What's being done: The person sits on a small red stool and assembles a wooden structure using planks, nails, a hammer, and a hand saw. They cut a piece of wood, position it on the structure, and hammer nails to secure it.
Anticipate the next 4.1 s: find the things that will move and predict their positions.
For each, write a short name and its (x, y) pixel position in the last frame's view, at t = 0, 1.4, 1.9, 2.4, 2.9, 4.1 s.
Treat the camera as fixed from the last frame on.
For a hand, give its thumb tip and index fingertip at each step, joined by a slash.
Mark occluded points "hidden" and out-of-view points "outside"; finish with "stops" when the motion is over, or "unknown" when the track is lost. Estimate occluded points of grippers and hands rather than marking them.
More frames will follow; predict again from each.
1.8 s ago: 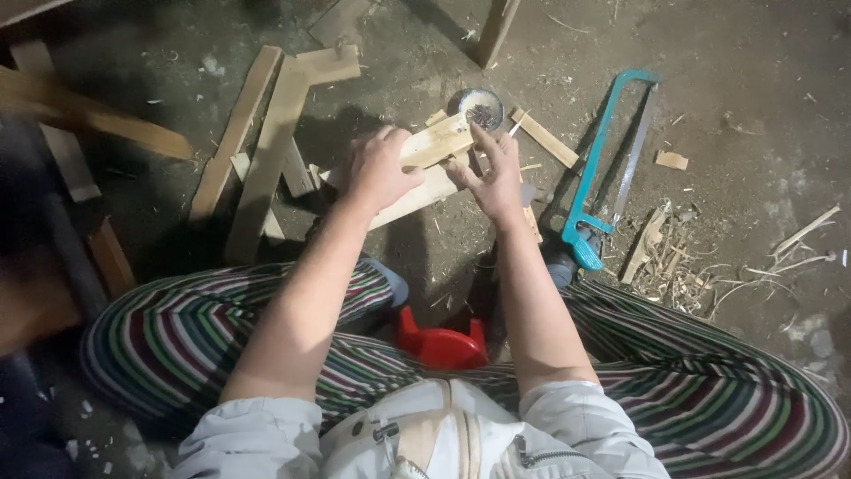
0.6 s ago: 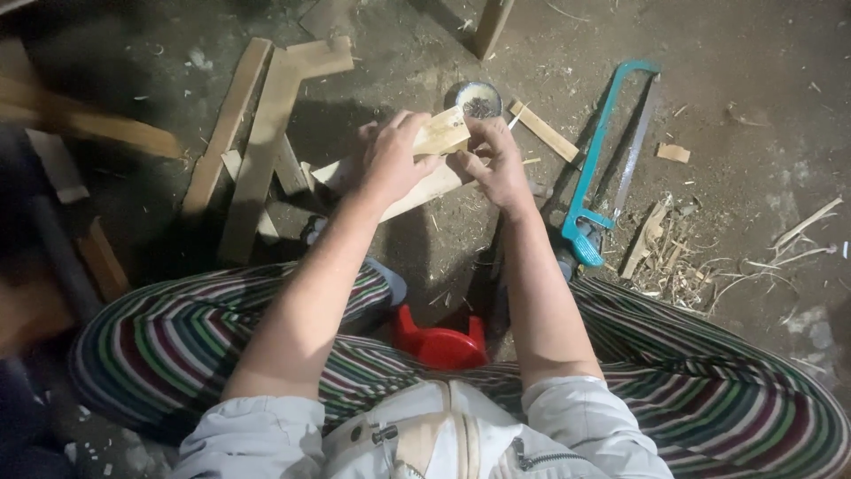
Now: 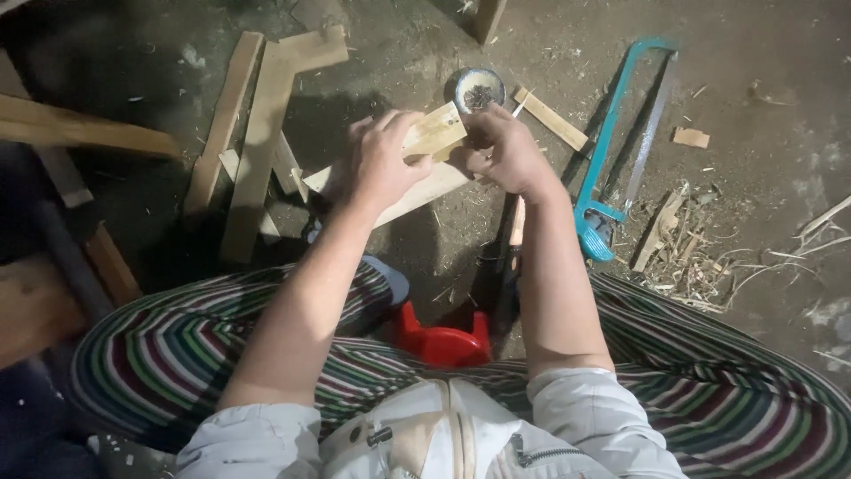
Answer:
pale wooden plank structure: (396, 170) (409, 168) (358, 189) (358, 189) (358, 189) (399, 165)
small yellowish wood shim: (451, 150) (467, 133) (478, 125) (460, 132) (455, 130) (481, 133)
left hand: (429, 159)/(423, 117) (425, 160)/(420, 120) (466, 152)/(450, 101) (458, 138)/(446, 138) (460, 134)/(449, 139) (426, 154)/(414, 121)
right hand: (463, 159)/(462, 129) (480, 151)/(496, 128) (494, 141)/(505, 101) (465, 143)/(480, 131) (470, 146)/(483, 136) (487, 141)/(497, 125)

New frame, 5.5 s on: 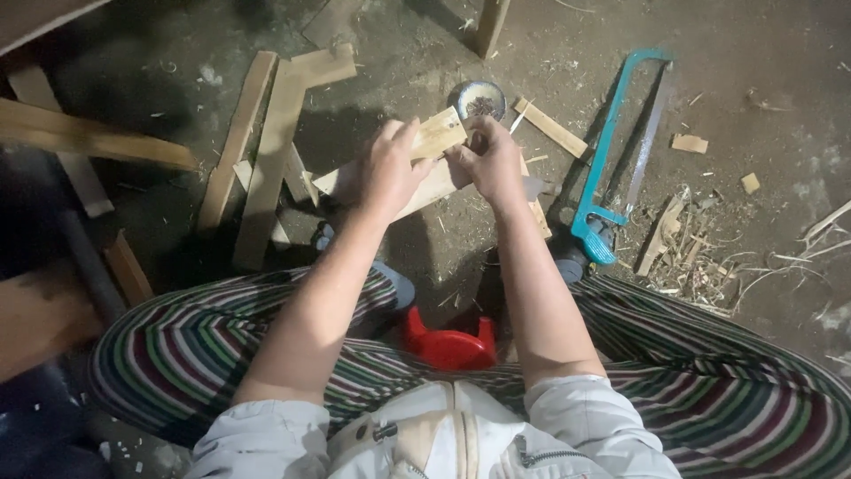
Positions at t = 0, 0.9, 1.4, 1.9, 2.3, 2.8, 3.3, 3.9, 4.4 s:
claw hammer with black grip: (521, 213) (521, 213) (523, 226) (535, 184) (509, 183) (522, 174) (527, 174) (531, 176) (528, 214)
left hand: (430, 161)/(417, 124) (431, 161)/(418, 121) (433, 151)/(418, 113) (437, 145)/(421, 114) (439, 143)/(426, 112) (435, 146)/(422, 117) (434, 153)/(425, 119) (437, 156)/(424, 123) (466, 142)/(454, 119)
right hand: (454, 154)/(465, 130) (450, 150)/(463, 125) (506, 233)/(536, 223) (532, 172)/(535, 158) (505, 172)/(518, 164) (515, 166)/(529, 159) (515, 167)/(533, 161) (511, 165)/(527, 161) (519, 224)/(531, 212)

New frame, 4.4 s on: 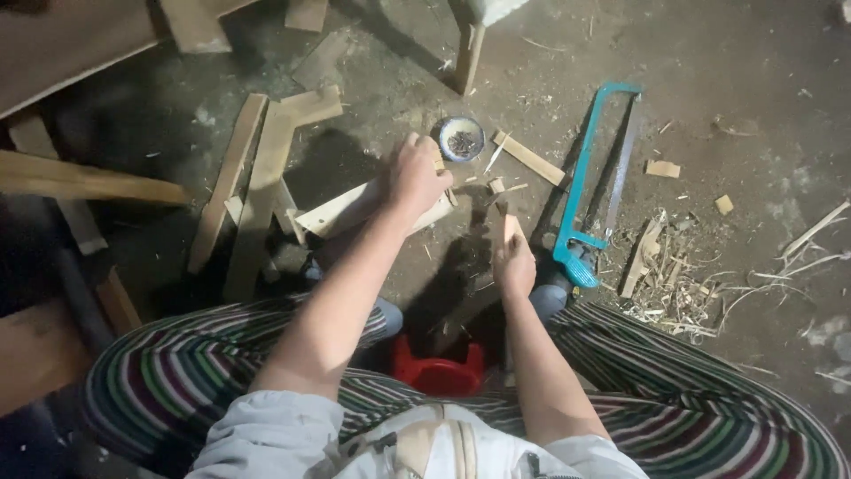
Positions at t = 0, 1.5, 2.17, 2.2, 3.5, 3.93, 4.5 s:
pale wooden plank structure: (379, 206) (381, 224) (371, 221) (371, 222) (388, 212) (387, 214) (380, 213)
left hand: (443, 175)/(431, 153) (412, 161)/(413, 164) (421, 156)/(413, 162) (421, 155)/(413, 162) (419, 158)/(406, 167) (415, 161)/(406, 167) (422, 160)/(405, 165)
right hand: (500, 249)/(512, 237) (418, 185)/(431, 164) (423, 177)/(432, 157) (424, 177)/(434, 154) (451, 172)/(448, 172) (435, 169)/(441, 173) (439, 166)/(435, 180)

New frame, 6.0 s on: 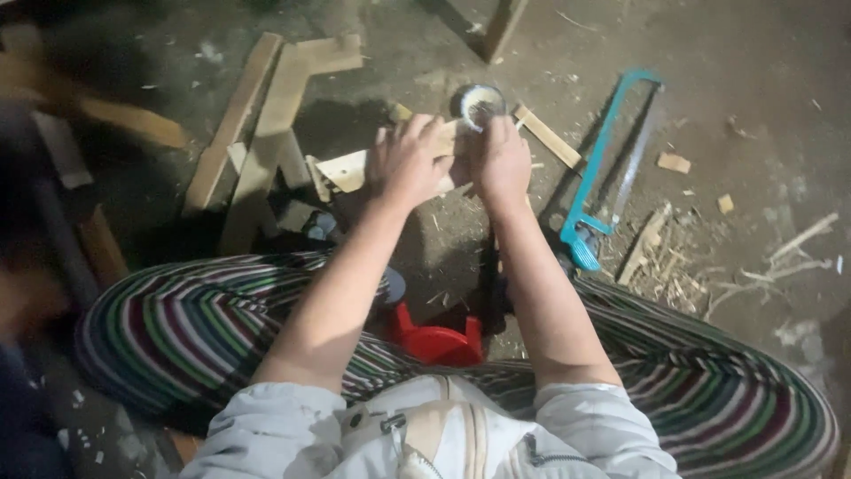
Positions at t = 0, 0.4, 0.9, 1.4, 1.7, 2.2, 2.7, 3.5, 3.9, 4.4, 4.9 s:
claw hammer with black grip: (493, 253) (506, 231) (538, 205) (449, 109) (374, 95) (427, 60) (549, 88) (511, 124) (574, 124) (467, 151) (603, 174)
left hand: (449, 160)/(440, 122) (450, 159)/(438, 119) (445, 161)/(442, 119) (452, 163)/(434, 128) (445, 164)/(437, 129) (444, 166)/(430, 132) (444, 159)/(429, 130) (444, 166)/(427, 146) (439, 165)/(421, 132) (428, 164)/(422, 133) (428, 155)/(425, 132)
right hand: (479, 140)/(490, 133) (504, 261)/(495, 239) (528, 211)/(516, 196) (494, 151)/(483, 151) (451, 113)/(445, 120) (471, 73)/(473, 87) (538, 97)/(539, 106) (496, 122)/(508, 133) (603, 106)/(583, 125) (454, 131)/(465, 139) (665, 119)/(651, 160)

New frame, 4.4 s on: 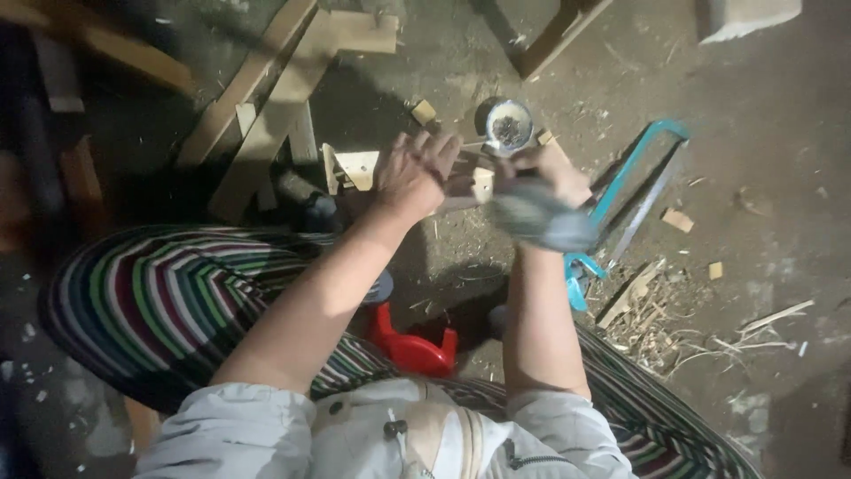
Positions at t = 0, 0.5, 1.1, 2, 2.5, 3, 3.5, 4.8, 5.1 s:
claw hammer with black grip: (532, 200) (690, 261) (713, 275) (664, 214) (639, 277) (658, 305) (632, 325) (547, 264) (539, 262)
pale wooden plank structure: (412, 177) (416, 163) (430, 182) (435, 183) (439, 186) (435, 183) stops
left hand: (455, 175)/(457, 143) (457, 166)/(458, 141) (489, 183)/(496, 153) (491, 167)/(493, 164) (492, 159)/(496, 158) (490, 158)/(492, 159) (494, 157)/(495, 160) (491, 159)/(491, 162) (487, 163)/(477, 161)
right hand: (501, 158)/(511, 170) (735, 224)/(707, 257) (736, 237)/(690, 259) (624, 200)/(600, 219) (614, 243)/(602, 239) (637, 302)/(645, 275) (614, 326)/(650, 279) (530, 267)/(570, 214) (521, 270)/(557, 210)

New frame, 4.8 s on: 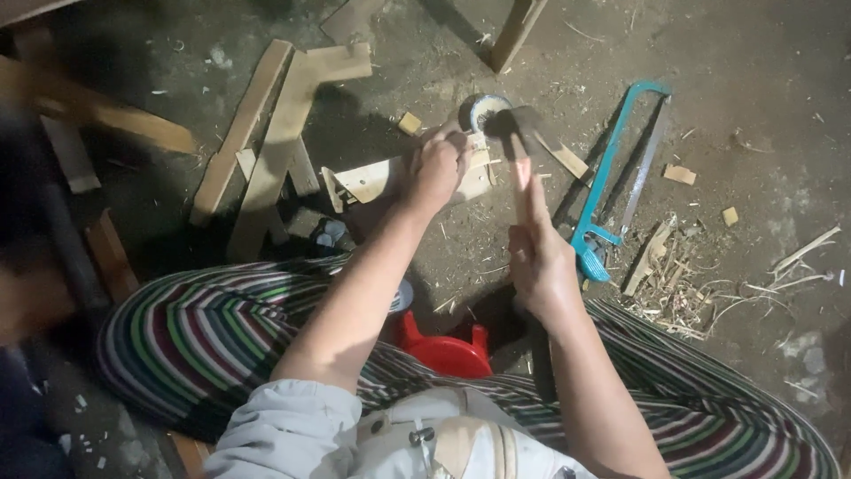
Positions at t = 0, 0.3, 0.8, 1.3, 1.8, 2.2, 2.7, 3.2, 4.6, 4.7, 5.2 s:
claw hammer with black grip: (529, 226) (521, 226) (533, 233) (524, 225) (518, 226) (513, 231) (514, 224) (572, 237) (553, 245) stops
left hand: (469, 148)/(470, 151) (466, 153)/(456, 153) (451, 169)/(435, 134) (452, 159)/(440, 129) (450, 171)/(442, 151) (456, 168)/(445, 130) (448, 170)/(439, 148) (451, 173)/(438, 142) (437, 145)/(430, 150) (437, 142)/(432, 147) (436, 144)/(424, 151)
right hand: (516, 233)/(538, 172) (508, 238)/(526, 172) (517, 235)/(539, 166) (516, 233)/(531, 171) (503, 238)/(519, 173) (502, 228)/(512, 168) (499, 228)/(513, 172) (568, 222)/(598, 189) (546, 231)/(570, 196) stops

